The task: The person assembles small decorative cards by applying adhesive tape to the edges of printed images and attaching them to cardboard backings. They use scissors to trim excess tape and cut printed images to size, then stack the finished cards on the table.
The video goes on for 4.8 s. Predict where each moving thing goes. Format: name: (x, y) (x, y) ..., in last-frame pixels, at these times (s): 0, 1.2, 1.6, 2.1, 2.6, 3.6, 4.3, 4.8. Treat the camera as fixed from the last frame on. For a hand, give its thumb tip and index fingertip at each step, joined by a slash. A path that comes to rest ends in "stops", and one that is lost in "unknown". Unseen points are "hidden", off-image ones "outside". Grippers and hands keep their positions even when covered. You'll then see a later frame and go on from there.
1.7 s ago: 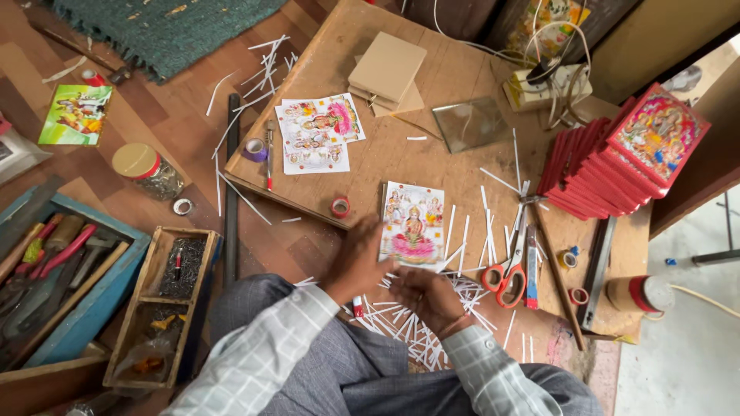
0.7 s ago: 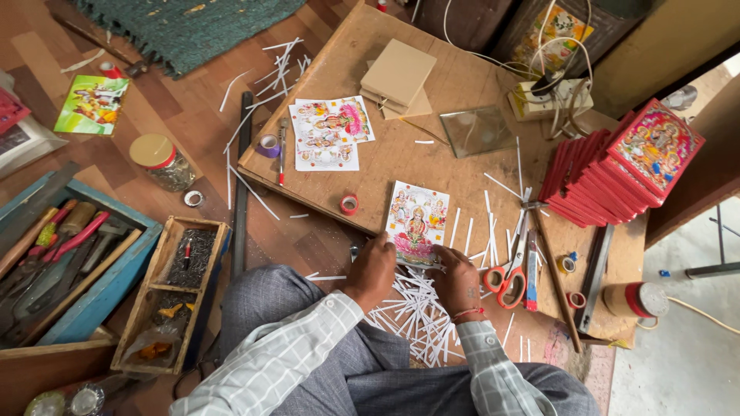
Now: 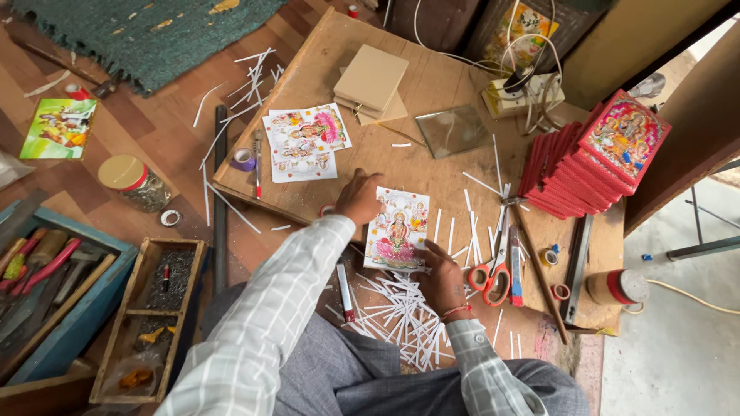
clear glass pane: (452, 131) (452, 131) (452, 131) (452, 131) (452, 131) (453, 131) (399, 231) (399, 228)
left hand: (383, 207)/(380, 179) (381, 209)/(371, 191) (379, 208)/(370, 194) (377, 209)/(371, 192) (379, 209)/(382, 199) (381, 204)/(373, 180) (375, 237)/(368, 223) (381, 233)/(374, 225)
right hand: (415, 276)/(416, 251) (410, 276)/(417, 248) (409, 276)/(417, 245) (409, 277)/(413, 247) (445, 196)/(452, 200) (471, 155)/(474, 154) (425, 249)/(428, 245) (420, 254)/(425, 242)

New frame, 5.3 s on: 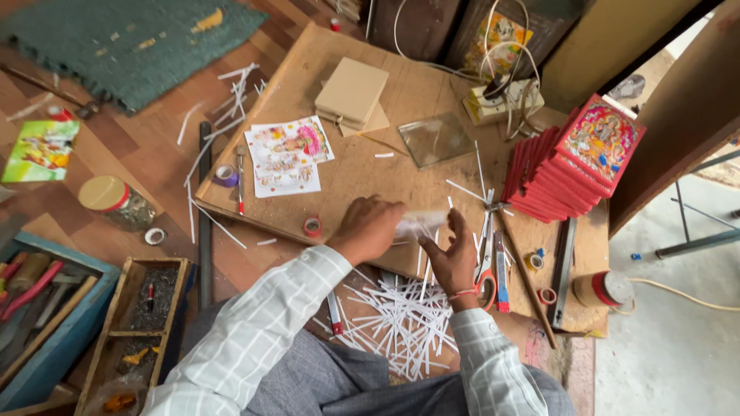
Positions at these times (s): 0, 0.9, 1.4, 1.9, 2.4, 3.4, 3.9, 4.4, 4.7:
deity print on cardboard backing: (419, 223) (398, 229) (398, 229) (396, 230) (398, 232) (338, 216) (349, 216) (374, 232) (383, 245)
clear glass pane: (419, 223) (397, 231) (398, 231) (395, 232) (398, 234) (337, 217) (347, 217) (373, 232) (382, 246)
left hand: (389, 225)/(393, 219) (370, 234)/(355, 211) (375, 231)/(365, 218) (376, 233)/(363, 216) (377, 233)/(364, 219) (322, 224)/(314, 210) (332, 224)/(325, 211) (359, 238)/(353, 227) (371, 247)/(363, 239)
right hand: (421, 241)/(450, 213) (419, 244)/(434, 238) (423, 244)/(435, 245) (432, 226)/(425, 238) (415, 243)/(427, 242) (399, 291)/(412, 272) (383, 301)/(407, 257) (397, 297)/(408, 278) (418, 279)/(425, 259)

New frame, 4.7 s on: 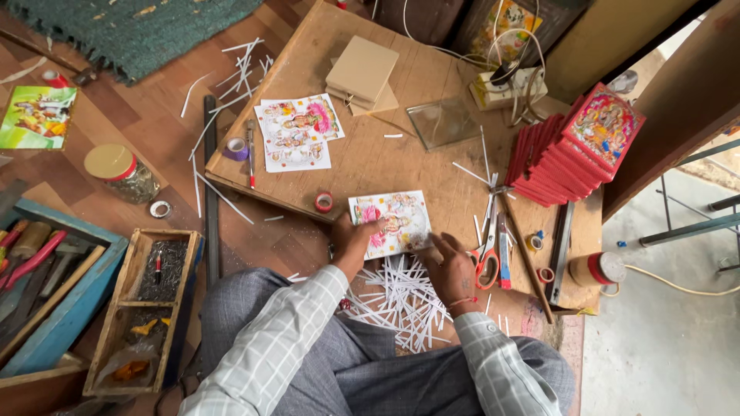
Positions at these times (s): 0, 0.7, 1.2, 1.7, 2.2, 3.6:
red tape roll: (324, 202) (324, 202) (324, 202) (326, 200) (386, 259) (341, 260)
left hand: (381, 224)/(372, 216) (357, 246)/(358, 229) (360, 245)/(359, 244) (329, 212)/(327, 200) (379, 269)/(381, 263) (355, 260)/(334, 261)
right hand: (426, 255)/(433, 236) (419, 247)/(424, 236) (416, 247)/(423, 234) (424, 249)/(432, 233) (411, 266)/(402, 256) (431, 253)/(435, 256)

